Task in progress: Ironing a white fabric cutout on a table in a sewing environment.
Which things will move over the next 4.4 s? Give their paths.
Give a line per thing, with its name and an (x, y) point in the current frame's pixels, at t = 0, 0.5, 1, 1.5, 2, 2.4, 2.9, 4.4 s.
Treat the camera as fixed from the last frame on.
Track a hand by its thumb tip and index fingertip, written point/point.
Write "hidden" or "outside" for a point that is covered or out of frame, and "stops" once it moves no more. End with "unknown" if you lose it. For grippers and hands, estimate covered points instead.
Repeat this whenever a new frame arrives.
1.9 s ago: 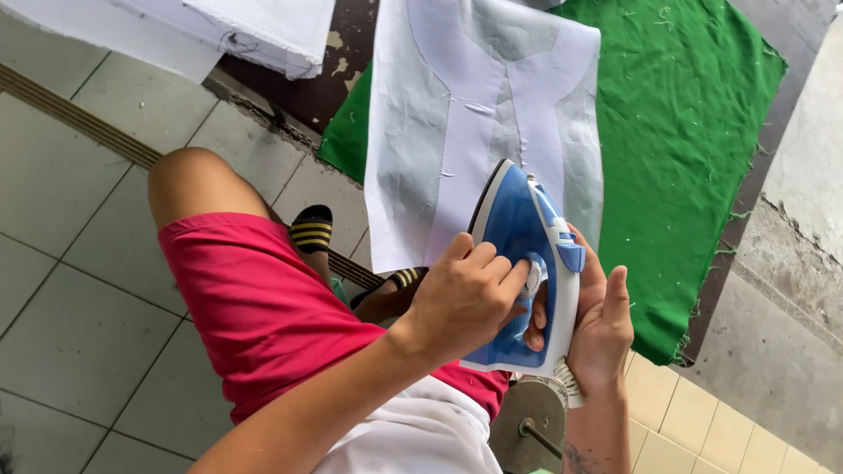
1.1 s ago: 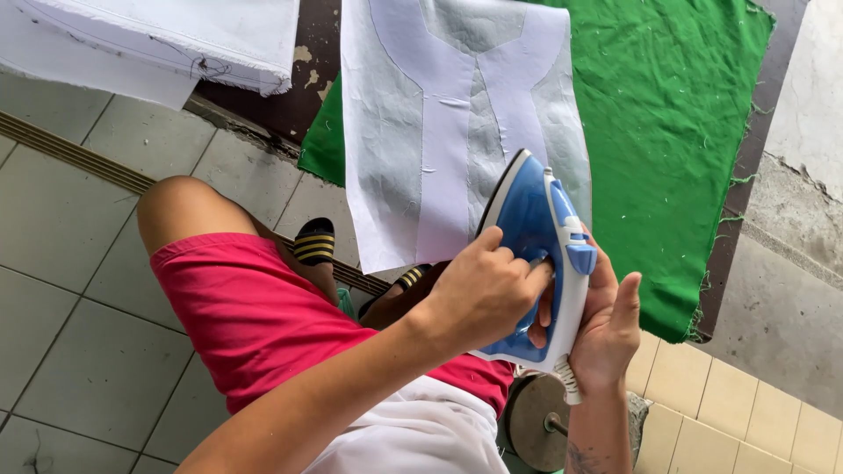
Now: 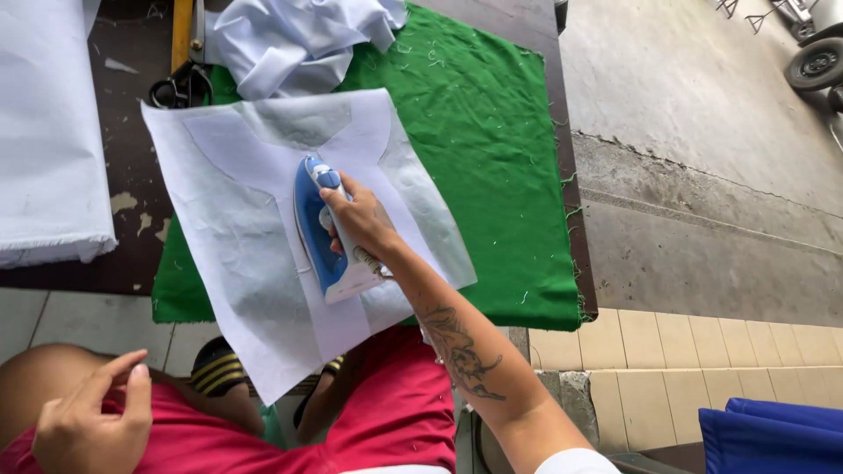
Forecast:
blue and white steam iron: (332, 230) (362, 255) (343, 234) (367, 271) (346, 239) (359, 267) (361, 271) (319, 231)
left hand: (130, 366)/(139, 354) (146, 368)/(154, 354) (130, 373)/(142, 363) (123, 383)/(134, 374) (116, 387)/(128, 378) (103, 399)/(115, 389) (120, 387)/(130, 380) (94, 398)/(107, 391)
right hand: (326, 188)/(322, 172) (355, 223)/(354, 209) (343, 195)/(344, 185) (366, 240)/(363, 228) (345, 203)/(343, 197) (356, 237)/(357, 228) (362, 245)/(362, 226) (307, 200)/(315, 192)

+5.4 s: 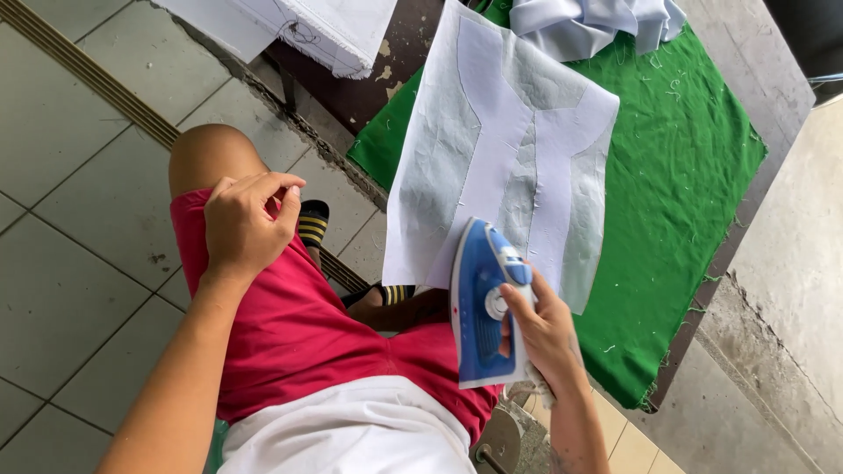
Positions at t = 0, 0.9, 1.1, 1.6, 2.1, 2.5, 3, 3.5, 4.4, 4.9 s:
blue and white steam iron: (490, 305) (481, 288) (498, 289) (500, 222) (518, 158) (513, 105) (515, 72) (514, 122) (515, 161) (529, 235)
left hand: (296, 190)/(303, 189) (286, 190)/(294, 189) (292, 189)/(302, 188) (297, 189)/(308, 189) (311, 183)/(322, 184) (314, 179)/(325, 180) (315, 175)/(325, 175) (317, 179)/(328, 180) (439, 117)/(459, 101) (442, 124)/(457, 101)
right hand: (507, 283)/(516, 259) (496, 279)/(506, 254) (515, 282)/(519, 262) (512, 211)/(521, 194) (517, 146)/(529, 133) (504, 102)/(520, 75) (511, 79)/(505, 54) (511, 125)/(512, 95) (517, 145)/(525, 130) (533, 224)/(535, 210)

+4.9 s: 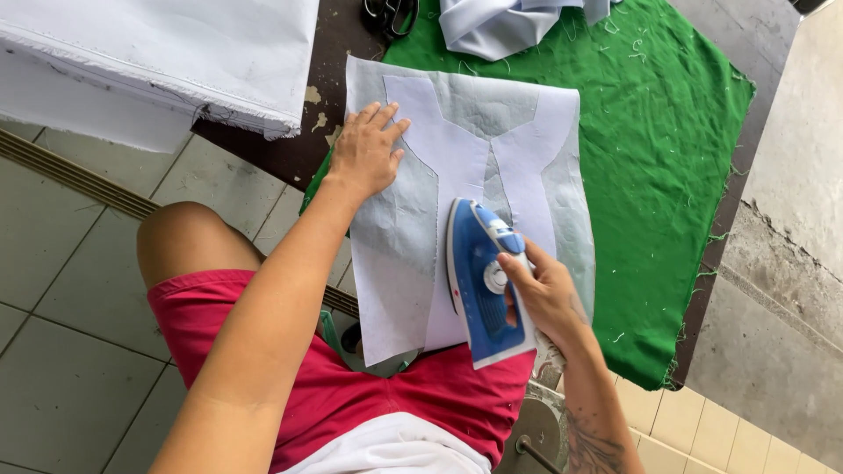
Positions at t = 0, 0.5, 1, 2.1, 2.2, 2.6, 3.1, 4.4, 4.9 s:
blue and white steam iron: (490, 280) (507, 272) (526, 261) (762, 292) (751, 295) (742, 310) stops
white fabric cutout on interfacing sheet: (461, 191) (461, 191) (461, 191) (497, 214) (496, 211) (478, 177) outside (500, 245) (632, 299)
left hand: (397, 152)/(407, 125) (427, 169)/(409, 119) (432, 180)/(417, 123) (402, 224)/(399, 204) (401, 209)/(399, 183) (408, 120)/(409, 90) outside (388, 173)/(369, 151) (548, 245)/(538, 216)
right hand: (502, 250)/(505, 230) (503, 244)/(499, 227) (514, 234)/(516, 218) (671, 286)/(699, 283) (658, 290)/(685, 286) (620, 320)/(646, 325) (643, 223)/(607, 181) (562, 365)/(561, 359) unknown

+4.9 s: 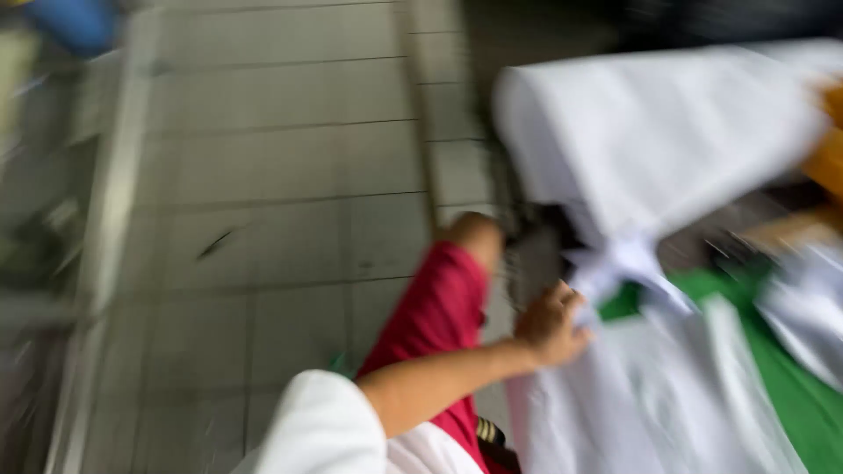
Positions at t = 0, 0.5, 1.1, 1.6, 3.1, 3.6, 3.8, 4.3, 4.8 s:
blue and white steam iron: (767, 431) (767, 431) (767, 431) (767, 431) (756, 425) (755, 420) (674, 378) (658, 360) (651, 404)
white fabric cutout on interfacing sheet: (652, 388) (641, 376) (635, 249) (537, 302) (533, 285) stops
left hand: (581, 333)/(574, 305) (584, 319)/(583, 315) (540, 158)/(527, 138) (425, 220)/(410, 223) (507, 141)/(501, 104) (544, 318)/(550, 283) stops

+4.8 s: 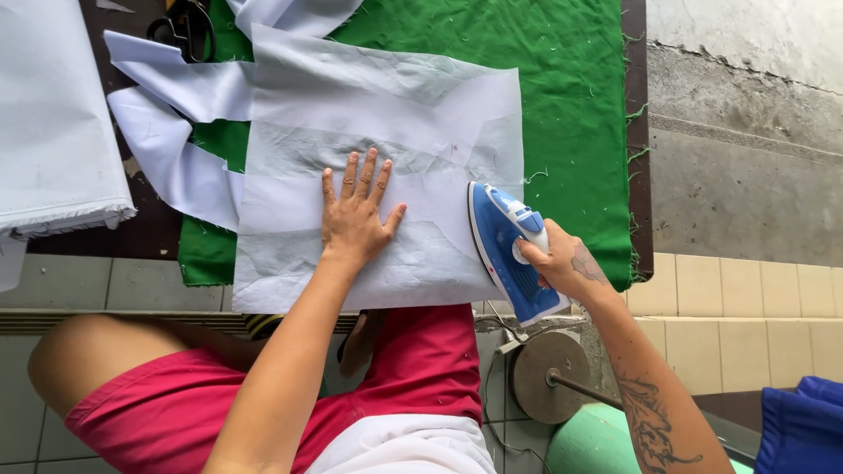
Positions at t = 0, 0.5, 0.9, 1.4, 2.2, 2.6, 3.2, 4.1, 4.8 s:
blue and white steam iron: (516, 252) (583, 310) (547, 282) (391, 254) (179, 300) (243, 277) (376, 275) (400, 270) (174, 297)
left hand: (406, 204)/(390, 163) (408, 203)/(391, 161) (406, 203)/(388, 160) (302, 215)/(268, 173) (256, 239)/(203, 199) (256, 241)/(205, 200) (254, 241)/(204, 199) (249, 245)/(204, 197) (237, 249)/(197, 198)
right hand: (513, 247)/(532, 256) (573, 293)/(584, 309) (528, 219)/(541, 245) (422, 203)/(440, 198) (333, 218)/(344, 207) (370, 208)/(385, 202) (463, 217)/(478, 220) (391, 203)/(411, 206) (285, 192)/(311, 207)

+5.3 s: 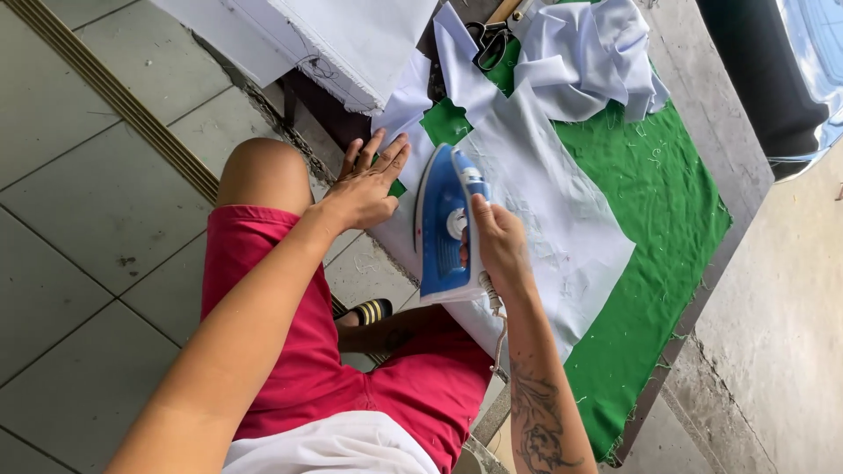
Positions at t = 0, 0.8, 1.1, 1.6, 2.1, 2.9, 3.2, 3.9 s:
blue and white steam iron: (452, 224) (449, 256) (441, 252) (472, 265) (478, 287) (520, 166) (533, 199) (614, 294)
left hand: (389, 199)/(408, 148) (395, 205)/(408, 151) (391, 204)/(408, 149) (391, 204)/(409, 149) (393, 204)/(410, 151) (411, 207)/(419, 155) stops
right hand: (479, 199)/(466, 229) (474, 227)/(462, 256) (463, 226)/(452, 255) (493, 240)/(486, 276) (497, 243)/(490, 280) (544, 130)/(528, 159) (557, 166)/(543, 194) (634, 269)/(619, 298)

